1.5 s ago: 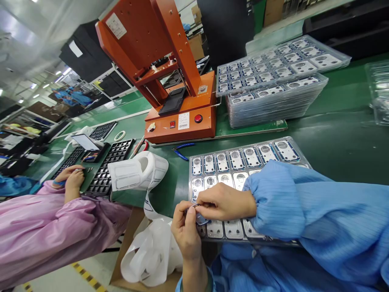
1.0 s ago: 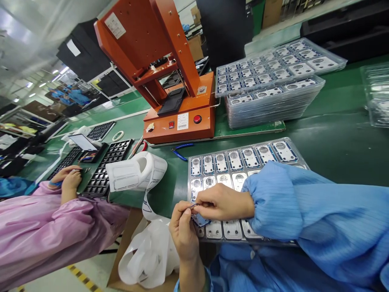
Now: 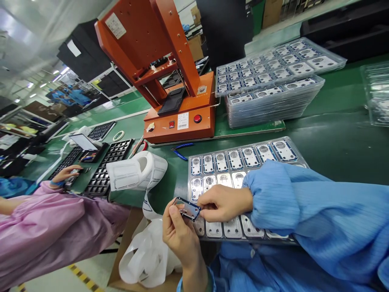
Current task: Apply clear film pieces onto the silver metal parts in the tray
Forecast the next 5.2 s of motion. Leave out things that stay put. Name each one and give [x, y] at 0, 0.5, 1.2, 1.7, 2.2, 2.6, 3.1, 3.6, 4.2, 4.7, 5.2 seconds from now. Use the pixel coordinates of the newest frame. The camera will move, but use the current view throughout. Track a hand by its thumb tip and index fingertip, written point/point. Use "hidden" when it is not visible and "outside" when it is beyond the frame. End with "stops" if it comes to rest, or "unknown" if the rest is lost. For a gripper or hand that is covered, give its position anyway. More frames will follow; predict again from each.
silver metal plate with round cutout: [187, 208] [182, 205] [196, 190] stops
clear film piece with blue border: hidden hidden hidden [147, 207] [148, 202] [148, 207] [147, 211] [141, 216] [130, 232] [102, 258] [178, 200]
white backing strip of film roll: [148, 208] [148, 208] [148, 208] [148, 208] [147, 204] [145, 208] [144, 213] [141, 215] [136, 223] [144, 212] [144, 212]
left hand: [171, 207]/[173, 202] [170, 199]/[168, 194] [165, 207]/[163, 203] [156, 204]/[136, 213] [147, 207]/[147, 207] [145, 213]/[144, 213] [141, 219]/[142, 218] [136, 223]/[137, 222] [128, 237]/[126, 239] [107, 257]/[101, 262] [171, 212]/[167, 209]
right hand: [204, 217]/[209, 218] [202, 192]/[195, 194] [202, 206]/[201, 209] [203, 203]/[200, 205] [204, 201]/[201, 206] [202, 203]/[199, 208] [202, 203]/[199, 207] [201, 206]/[200, 211] [201, 207]/[200, 213] [200, 207]/[197, 211] [195, 200]/[192, 193]

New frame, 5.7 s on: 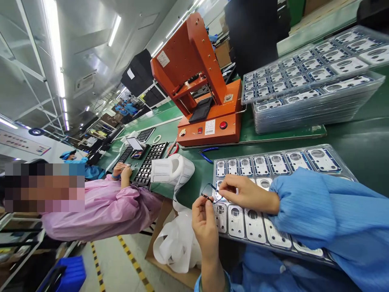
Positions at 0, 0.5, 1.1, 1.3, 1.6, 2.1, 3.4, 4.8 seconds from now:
clear film piece with blue border: [211, 193] [217, 184] [213, 193] [212, 192] [214, 191] [229, 187] stops
left hand: [207, 202]/[205, 198] [201, 200]/[201, 194] [208, 201]/[211, 202] [208, 202]/[211, 202] [209, 200]/[212, 200] [223, 193]/[224, 196] [226, 192]/[226, 195] [227, 192]/[226, 194]
right hand: [222, 192]/[223, 196] [223, 189]/[225, 193] [221, 196]/[224, 199] [221, 196]/[224, 199] [223, 195]/[225, 199] [236, 191]/[237, 194] [238, 192]/[239, 197] [238, 192]/[238, 197]

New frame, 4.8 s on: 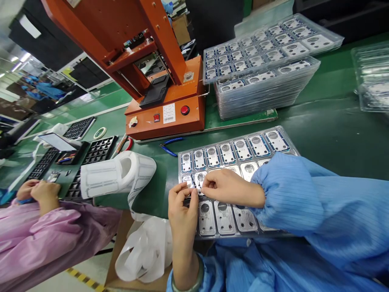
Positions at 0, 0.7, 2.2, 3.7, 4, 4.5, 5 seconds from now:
silver metal plate with round cutout: [200, 182] [200, 182] [200, 182] [190, 191] [190, 196] [191, 204] [191, 212]
clear film piece with blue border: [198, 184] [199, 185] [200, 184] [190, 191] [190, 197] [191, 205] [191, 213]
left hand: [195, 191]/[194, 192] [195, 191]/[195, 192] [196, 193]/[194, 192] [187, 197]/[184, 192] [183, 202]/[183, 199] [179, 208]/[183, 204] [174, 211]/[185, 211]
right hand: [206, 189]/[207, 194] [206, 189]/[209, 194] [206, 190]/[208, 187] [204, 193]/[203, 195] [205, 198]/[204, 200] [208, 206]/[204, 209] [209, 209]/[206, 212]

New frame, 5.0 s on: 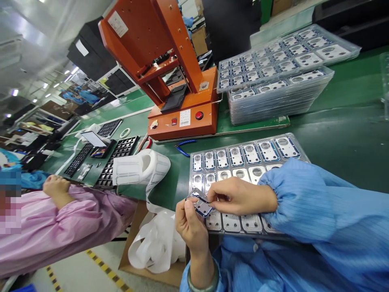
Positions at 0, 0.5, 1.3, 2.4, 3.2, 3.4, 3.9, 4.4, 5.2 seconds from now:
silver metal plate with round cutout: [200, 205] [201, 209] [201, 204] [219, 216] [222, 219] [224, 220] [221, 222] [214, 218] [213, 215]
clear film piece with blue border: [200, 205] [201, 209] [201, 204] [219, 216] [222, 219] [224, 220] [221, 221] [214, 218] [213, 215]
left hand: [185, 202]/[194, 204] [184, 204]/[194, 206] [186, 200]/[194, 198] [204, 200]/[211, 210] [208, 204]/[218, 212] [210, 205]/[221, 213] [207, 204]/[215, 216] [200, 205]/[210, 215] [201, 204]/[204, 205]
right hand: [216, 204]/[213, 206] [210, 210]/[212, 209] [212, 209]/[217, 211] [210, 197]/[227, 203] [210, 203]/[227, 205] [211, 203]/[225, 210] [212, 206]/[225, 210] [208, 207]/[218, 212] [212, 209]/[216, 210]

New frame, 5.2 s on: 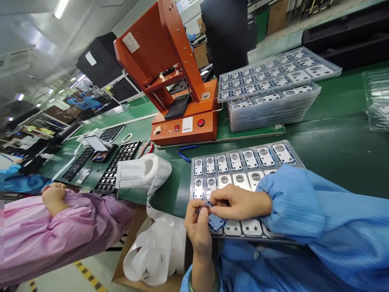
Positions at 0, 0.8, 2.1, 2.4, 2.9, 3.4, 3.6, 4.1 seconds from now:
silver metal plate with round cutout: [213, 217] [215, 219] [205, 208] [201, 206] [206, 190] [210, 187] stops
clear film piece with blue border: [213, 217] [215, 219] [205, 208] [201, 206] [206, 190] [210, 187] stops
left hand: [202, 207]/[205, 208] [201, 210]/[206, 211] [188, 204]/[195, 207] [186, 203]/[190, 204] [199, 183]/[200, 183] [169, 202]/[170, 197] [155, 211]/[148, 210] [156, 205]/[147, 201]
right hand: [213, 211]/[217, 212] [213, 212]/[221, 215] [211, 212]/[221, 216] [218, 216]/[221, 215] [212, 176]/[217, 189] [211, 203]/[216, 207] stops

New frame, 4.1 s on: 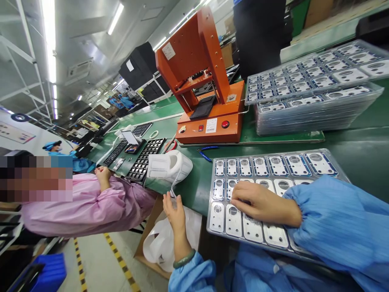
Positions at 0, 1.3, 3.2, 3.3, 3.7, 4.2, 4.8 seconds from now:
clear film piece with blue border: hidden [176, 196] hidden hidden [191, 210] [222, 213] [225, 214]
left hand: [178, 197]/[170, 192] [168, 199]/[170, 198] unknown
right hand: [232, 201]/[236, 207] [234, 206]/[237, 212] [234, 209]/[238, 215] [234, 210]/[238, 215] [229, 199]/[231, 204] [231, 208]/[234, 210] [232, 216]/[239, 218]

